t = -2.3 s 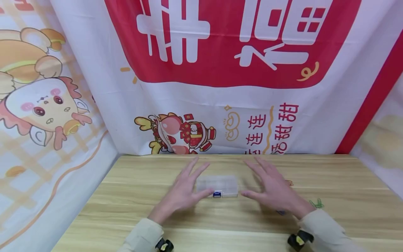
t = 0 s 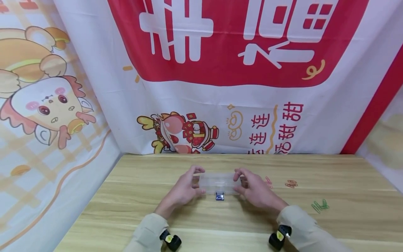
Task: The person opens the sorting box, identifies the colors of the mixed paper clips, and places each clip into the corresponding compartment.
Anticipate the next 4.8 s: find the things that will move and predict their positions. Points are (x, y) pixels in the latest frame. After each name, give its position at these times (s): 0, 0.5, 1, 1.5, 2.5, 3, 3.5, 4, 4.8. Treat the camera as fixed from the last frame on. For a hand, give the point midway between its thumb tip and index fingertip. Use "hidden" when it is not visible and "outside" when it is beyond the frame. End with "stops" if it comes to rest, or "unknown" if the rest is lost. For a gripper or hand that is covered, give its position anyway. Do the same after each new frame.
right hand: (232, 184) (234, 180) (234, 174) (236, 175) (269, 187) (267, 189) (266, 188) (265, 187) (263, 187)

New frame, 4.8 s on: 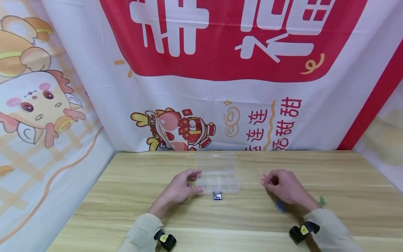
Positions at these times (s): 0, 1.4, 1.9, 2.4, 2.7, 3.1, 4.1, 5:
pink paper clip: (264, 181) hidden (232, 183) (232, 183) (232, 183) (232, 183) (232, 183) hidden
pink paper clip: hidden hidden hidden hidden (264, 179) (263, 177) (248, 169) (231, 178)
right hand: (260, 185) (236, 171) (259, 168) (260, 175) (260, 177) (260, 177) (245, 168) (228, 177)

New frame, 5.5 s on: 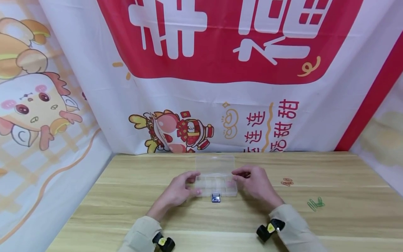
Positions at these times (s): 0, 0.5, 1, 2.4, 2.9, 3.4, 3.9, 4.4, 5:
pink paper clip: hidden hidden hidden (259, 178) (243, 174) (232, 176) (230, 179) (230, 181) (230, 183)
right hand: (230, 175) (249, 169) (259, 176) (255, 176) (240, 173) (230, 175) (227, 177) (228, 178) (242, 173)

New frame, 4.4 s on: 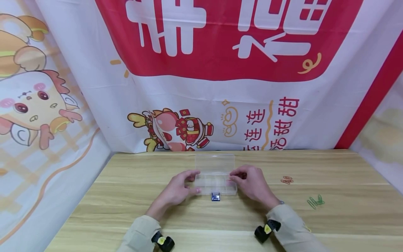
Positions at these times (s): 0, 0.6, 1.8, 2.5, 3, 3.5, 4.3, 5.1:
red paper clip: (285, 181) hidden hidden (283, 181) (283, 179) (277, 172) (257, 176) (231, 183)
right hand: (227, 177) (242, 172) (281, 176) (281, 179) (279, 175) (273, 173) (255, 174) (232, 182)

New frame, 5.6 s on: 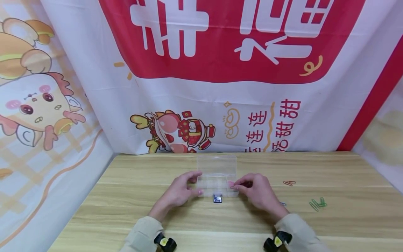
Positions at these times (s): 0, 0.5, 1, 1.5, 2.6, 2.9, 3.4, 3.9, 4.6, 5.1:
red paper clip: (292, 181) (292, 181) hidden hidden (289, 182) (290, 182) (287, 176) (273, 175) (254, 176) (240, 180)
right hand: (231, 186) (232, 184) (253, 176) (280, 174) (286, 181) (287, 182) (284, 176) (270, 175) (251, 176) (238, 180)

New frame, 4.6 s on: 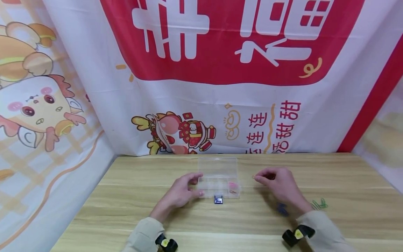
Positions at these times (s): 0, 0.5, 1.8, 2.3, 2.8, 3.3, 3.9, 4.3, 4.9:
red paper clip: (254, 177) (240, 181) (232, 191) hidden hidden hidden hidden hidden hidden
red paper clip: (287, 187) (287, 187) (287, 187) (287, 187) (287, 187) (286, 186) (285, 187) (282, 182) (253, 177)
right hand: (251, 177) (238, 181) (260, 176) (282, 174) (285, 181) (283, 184) (283, 185) (279, 182) (251, 178)

